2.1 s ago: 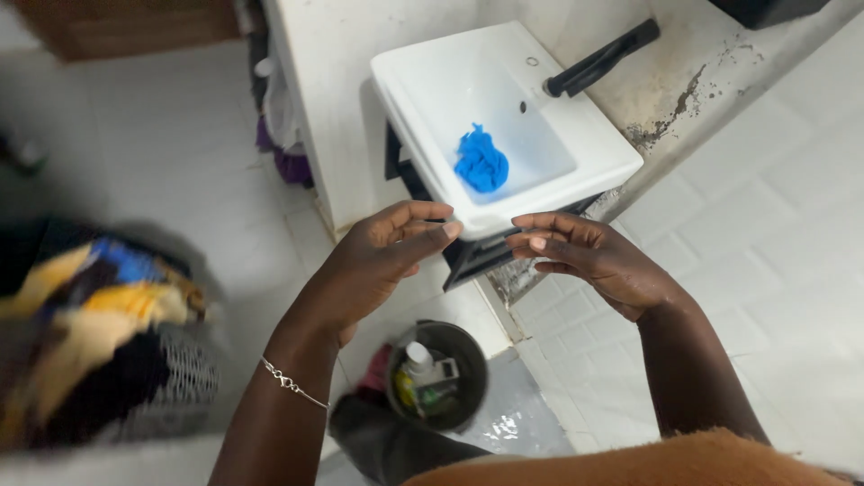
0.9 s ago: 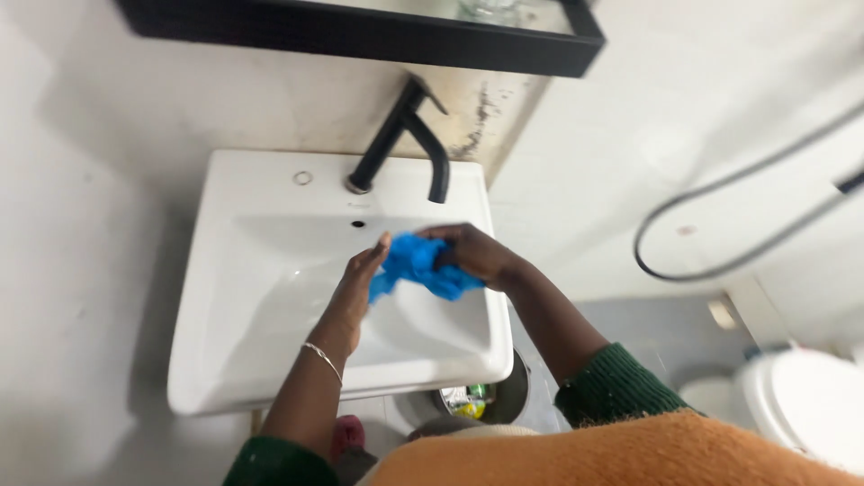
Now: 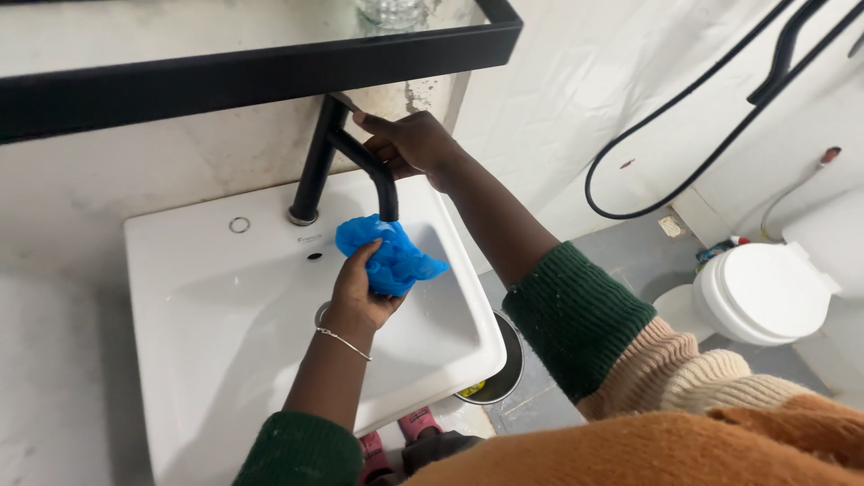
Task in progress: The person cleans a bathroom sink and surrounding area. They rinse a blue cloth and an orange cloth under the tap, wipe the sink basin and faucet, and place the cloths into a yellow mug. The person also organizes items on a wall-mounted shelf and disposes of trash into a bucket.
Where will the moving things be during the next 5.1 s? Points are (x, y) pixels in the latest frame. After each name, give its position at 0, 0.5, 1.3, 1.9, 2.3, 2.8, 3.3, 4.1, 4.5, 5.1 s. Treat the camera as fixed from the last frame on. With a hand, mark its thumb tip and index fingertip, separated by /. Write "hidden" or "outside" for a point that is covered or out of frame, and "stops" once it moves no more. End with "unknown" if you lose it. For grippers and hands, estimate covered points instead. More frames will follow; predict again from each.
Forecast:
blue mesh cloth: (390, 255) (385, 262) (358, 266) (385, 290) (386, 275) (387, 260) (396, 280) (347, 295) (363, 300) (361, 297)
black faucet lever: (350, 105) (359, 105) (359, 105) (359, 105) (359, 105) (356, 107) (369, 99) stops
left hand: (377, 240)/(376, 249) (367, 242)/(373, 249) (349, 253)/(378, 254) (372, 272)/(394, 265) (377, 261)/(387, 262) (361, 227)/(365, 240) (379, 240)/(392, 241) (328, 280)/(370, 267) (344, 282)/(384, 277) (351, 279)/(379, 279)
right hand: (359, 116)/(370, 149) (394, 186)/(387, 201) (321, 283)/(344, 294) (390, 222)/(371, 241) (358, 152)/(390, 135) (361, 161)/(377, 127) (413, 233)/(392, 245) (343, 294)/(344, 266) (330, 303)/(353, 298) (332, 283)/(353, 302)

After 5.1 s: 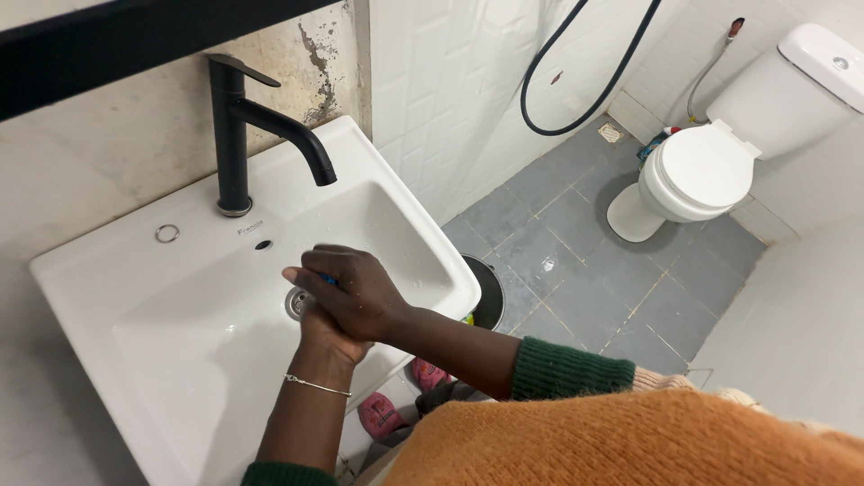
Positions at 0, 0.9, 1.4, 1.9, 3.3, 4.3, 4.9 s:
blue mesh cloth: (328, 281) (441, 248) (483, 261) (515, 249) (428, 278) stops
dark gray bucket: (482, 297) (482, 297) (482, 297) (482, 297) (482, 297) (482, 297) (463, 266)
left hand: (314, 267)/(343, 258) (322, 272)/(350, 263) (405, 264)/(417, 259) (508, 256)/(486, 231) (540, 258)/(539, 262) (502, 252)/(494, 254) (498, 246)/(493, 248)
right hand: (287, 276)/(318, 288) (431, 240)/(433, 224) (479, 256)/(477, 231) (520, 241)/(502, 222) (586, 263)/(573, 265) (535, 275)/(527, 278) (503, 288)/(501, 293)

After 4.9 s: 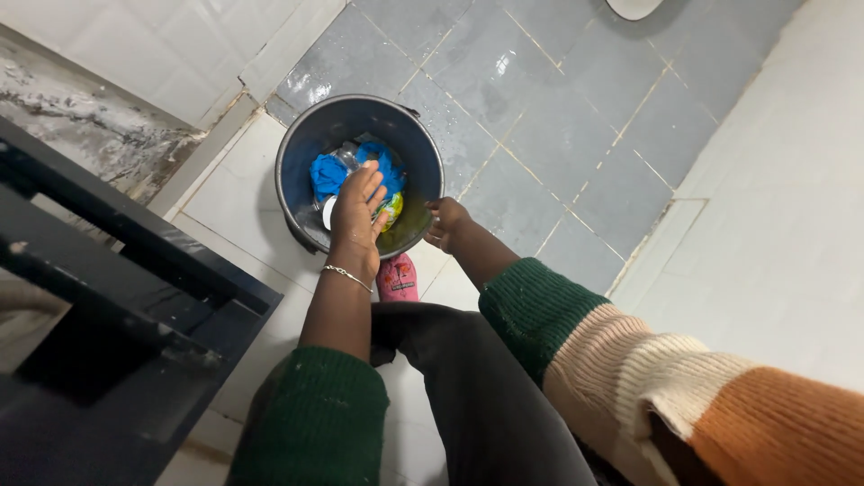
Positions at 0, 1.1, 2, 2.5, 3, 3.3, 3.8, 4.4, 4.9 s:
dark gray bucket: (359, 175) (384, 209) (492, 357) (433, 412) (362, 430) (328, 419) (281, 420) (325, 417) (335, 357)
left hand: (368, 169)/(374, 163) (388, 172)/(388, 166) (435, 364)/(437, 352) (388, 439)/(373, 423) outside outside outside outside (263, 447)/(225, 436)
right hand: (428, 204)/(427, 209) (456, 248)/(452, 249) (580, 373)/(577, 380) (528, 418)/(530, 420) (461, 460)/(463, 463) outside outside outside (400, 424)/(395, 425)

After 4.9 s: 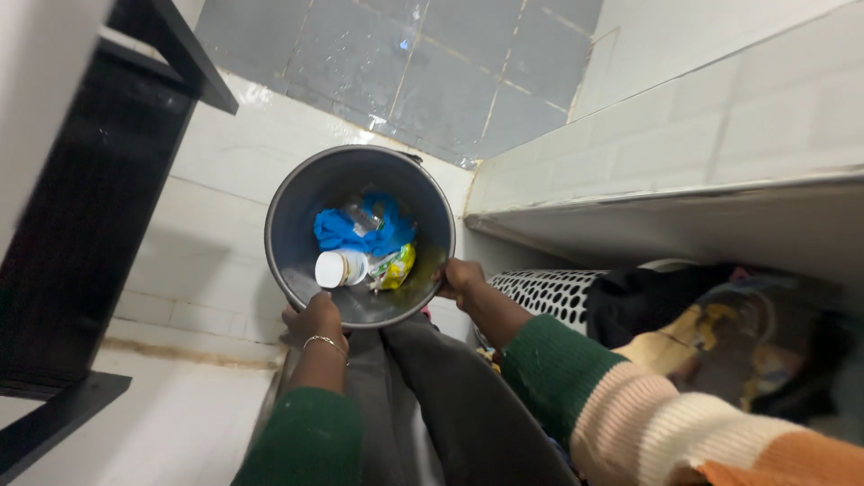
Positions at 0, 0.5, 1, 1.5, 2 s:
dark gray bucket: (359, 236) (265, 264) (245, 282) stops
left hand: (324, 293)/(288, 307) (295, 271)/(282, 278) (318, 271)/(315, 270) (391, 289)/(376, 248) (745, 195)/(566, 49)
right hand: (441, 269)/(437, 271) (346, 270)/(350, 271) (356, 262)/(355, 257) (448, 318)/(438, 266) (605, 225)/(547, 134)

